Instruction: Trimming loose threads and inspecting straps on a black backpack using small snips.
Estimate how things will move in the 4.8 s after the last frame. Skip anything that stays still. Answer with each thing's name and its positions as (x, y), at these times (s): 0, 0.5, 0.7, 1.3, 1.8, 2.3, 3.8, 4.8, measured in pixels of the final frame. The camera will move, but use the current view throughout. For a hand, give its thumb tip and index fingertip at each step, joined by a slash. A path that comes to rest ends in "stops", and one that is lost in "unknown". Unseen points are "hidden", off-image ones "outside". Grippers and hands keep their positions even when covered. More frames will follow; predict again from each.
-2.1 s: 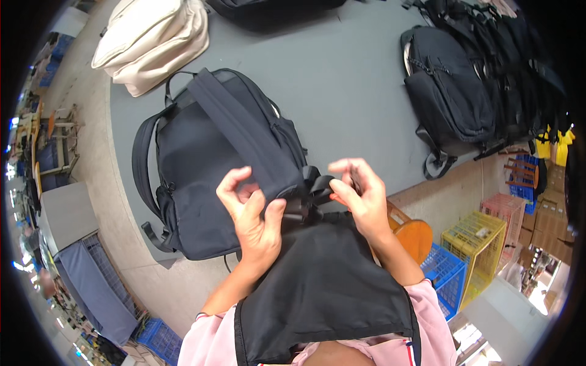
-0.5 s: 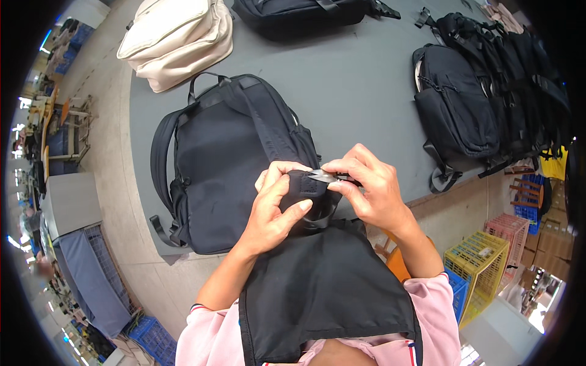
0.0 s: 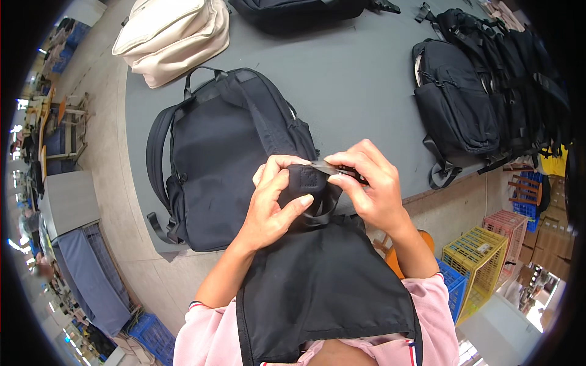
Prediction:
black backpack: (233, 159) (246, 161) (245, 161) (237, 158) (239, 136) (234, 137) (227, 142) (229, 147)
small thread snips: (335, 170) (349, 193) (339, 159) (361, 148) (367, 135) (353, 141) (376, 133) (350, 154)
left hand: (312, 202)/(309, 178) (309, 130)/(280, 108) (280, 66)/(256, 58) (296, 87)/(296, 69) (342, 148)/(344, 154) (330, 141)/(337, 135) (333, 158)/(333, 135) (308, 132)/(320, 143)
right hand: (332, 173)/(331, 162) (328, 199)/(333, 185) (322, 167)/(321, 158) (343, 154)/(343, 150) (351, 129)/(351, 120) (351, 142)/(358, 132) (351, 142)/(354, 127) (342, 155)/(349, 145)

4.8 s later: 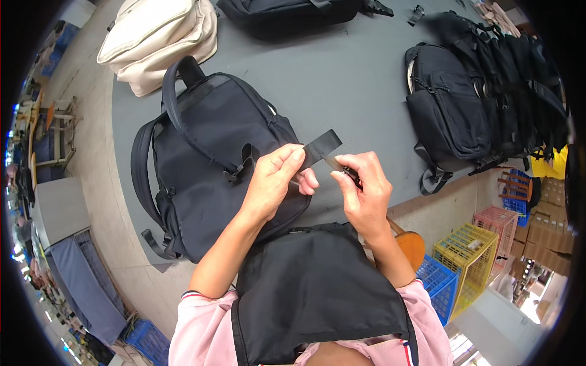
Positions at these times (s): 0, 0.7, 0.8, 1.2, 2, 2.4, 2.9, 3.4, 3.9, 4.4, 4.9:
black backpack: (220, 165) (217, 156) (217, 156) (278, 150) (278, 153) (265, 142) (270, 136) (265, 135) (260, 113) (264, 122) (262, 133)
small thread snips: (344, 170) (345, 198) (312, 187) (336, 180) (304, 96) (322, 117) (321, 124) (351, 61) (339, 48) (340, 51) (345, 119)
left hand: (301, 149)/(313, 158) (191, 139)/(160, 121) (197, 148)/(164, 139) (286, 185)/(270, 151) (336, 234)/(327, 236) (277, 141)/(275, 138) (254, 71)/(257, 72) (245, 67)/(247, 71) (217, 92)/(211, 101) (231, 43)/(231, 51) (185, 126)/(187, 128)
right hand: (336, 171)/(343, 161) (328, 191)/(328, 183) (299, 183)/(301, 167) (322, 194)/(318, 182) (292, 108)/(302, 96) (307, 132)/(308, 110) (307, 136)/(308, 116) (329, 61)/(330, 58) (323, 44)/(324, 47) (323, 49)/(324, 51) (338, 117)/(340, 122)

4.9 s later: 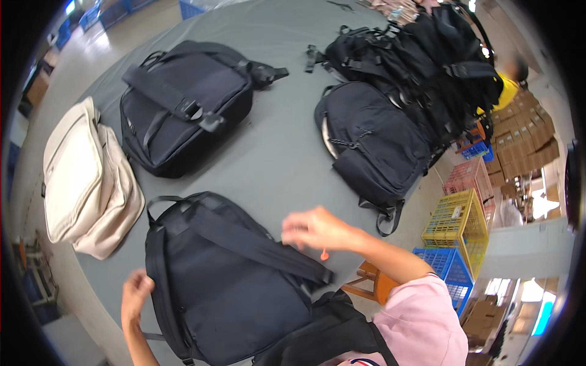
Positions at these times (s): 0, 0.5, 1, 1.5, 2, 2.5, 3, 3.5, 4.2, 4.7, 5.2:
black backpack: (229, 279) (250, 294) (360, 274) (410, 189) (376, 42) (353, 98) (342, 101) stops
small thread snips: (291, 233) (276, 201) (423, 183) (445, 171) (415, 98) (424, 154) (415, 165) (385, 194) (319, 187) (273, 245) (242, 209)
black backpack: (186, 101) (186, 101) (186, 101) (186, 101) (186, 101) (186, 101) (186, 101) (186, 90) (230, 273) (233, 286) (228, 273)
left hand: (162, 283)/(162, 277) (158, 277)/(160, 259) (260, 349)/(216, 292) (372, 151)/(300, 84) (392, 115)/(420, 101) (365, 156)/(379, 147) (352, 170)/(367, 149) (187, 146)/(182, 134) (269, 333)/(265, 319) (167, 287)/(161, 270) (191, 195)/(199, 191)
right hand: (284, 238)/(288, 234) (262, 220)/(262, 213) (412, 191)/(414, 169) (440, 178)/(432, 172) (424, 83)/(419, 84) (416, 152)/(412, 152) (418, 154)/(415, 155) (385, 181)/(378, 185) (305, 191)/(293, 189) (267, 254)/(267, 235) (235, 214)/(235, 209)

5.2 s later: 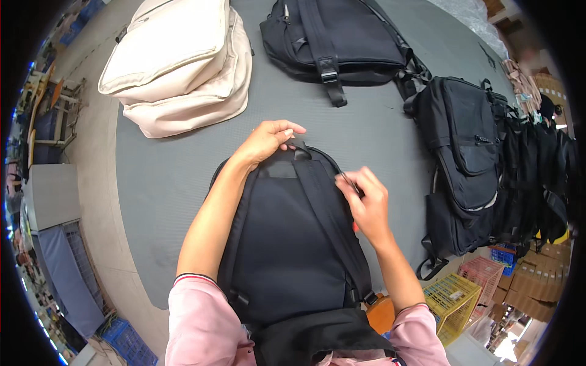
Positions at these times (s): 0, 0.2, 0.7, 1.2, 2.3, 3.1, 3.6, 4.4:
small thread snips: (352, 184) (302, 137) (309, 140) (309, 140) (310, 132) (300, 133) (306, 123) (256, 141)
black backpack: (288, 233) (283, 229) (279, 223) (280, 221) (277, 219) (278, 222) (276, 218) (269, 224)
left hand: (294, 134)/(304, 134) (293, 130)/(303, 128) (290, 128)/(301, 125) (288, 125)/(298, 122) (271, 117)/(276, 108) (280, 118)/(280, 125) (241, 101)/(252, 106) (247, 143)/(249, 124)
right hand: (341, 184)/(344, 180) (300, 143)/(302, 133) (309, 148)/(315, 140) (312, 145)/(312, 137) (305, 137)/(307, 128) (305, 137)/(302, 125) (303, 127)/(300, 117) (265, 147)/(262, 135)

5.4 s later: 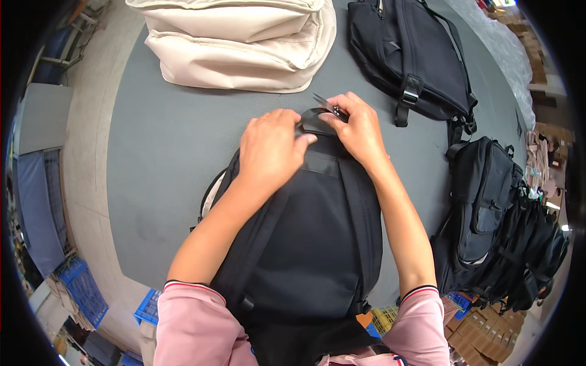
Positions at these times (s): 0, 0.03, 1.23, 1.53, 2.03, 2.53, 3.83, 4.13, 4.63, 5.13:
small thread snips: (331, 108) (328, 108) (315, 131) (315, 130) (374, 222) (329, 254) (367, 259) (387, 315) (388, 259) (322, 129)
black backpack: (298, 229) (296, 229) (297, 232) (295, 231) (298, 229) (293, 234) (289, 234) (289, 235) (296, 250) (299, 237)
left hand: (303, 135)/(293, 119) (308, 137)/(295, 119) (302, 133)/(298, 114) (301, 134)/(297, 113) (307, 158)/(321, 147) (346, 165)/(334, 149) (271, 200)/(261, 182) (239, 335)/(221, 318) (251, 163)/(248, 178) (293, 175)/(290, 171)
right hand: (321, 120)/(327, 107) (322, 118)/(328, 105) (329, 140)/(324, 126) (330, 137)/(326, 126) (354, 218)/(369, 217) (331, 252)/(339, 249) (350, 259)/(368, 257) (370, 324)/(384, 314) (373, 256)/(377, 247) (312, 131)/(310, 125)

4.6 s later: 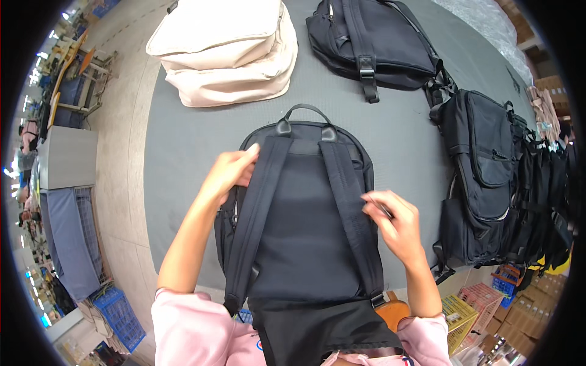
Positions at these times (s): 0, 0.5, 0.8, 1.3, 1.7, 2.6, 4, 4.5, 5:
small thread snips: (383, 210) (313, 118) (321, 116) (436, 241) (387, 143) (311, 168) (348, 290) (350, 276) (345, 282)
black backpack: (300, 212) (306, 208) (308, 203) (313, 199) (309, 208) (297, 217) (309, 241) (309, 249) (308, 252)
left hand: (257, 146)/(259, 162) (294, 156)/(294, 155) (295, 155)/(295, 154) (215, 257)/(227, 236) (273, 132)/(274, 128) (289, 204)/(278, 209) (320, 272)/(314, 263) (326, 287)/(324, 267) (329, 292)/(318, 274)
right hand: (369, 209)/(369, 198) (305, 121)/(303, 117) (310, 121)/(309, 120) (407, 258)/(410, 241) (368, 144)/(376, 154) (297, 180)/(301, 185) (332, 304)/(338, 303) (346, 280)/(356, 272) (349, 285)/(357, 281)

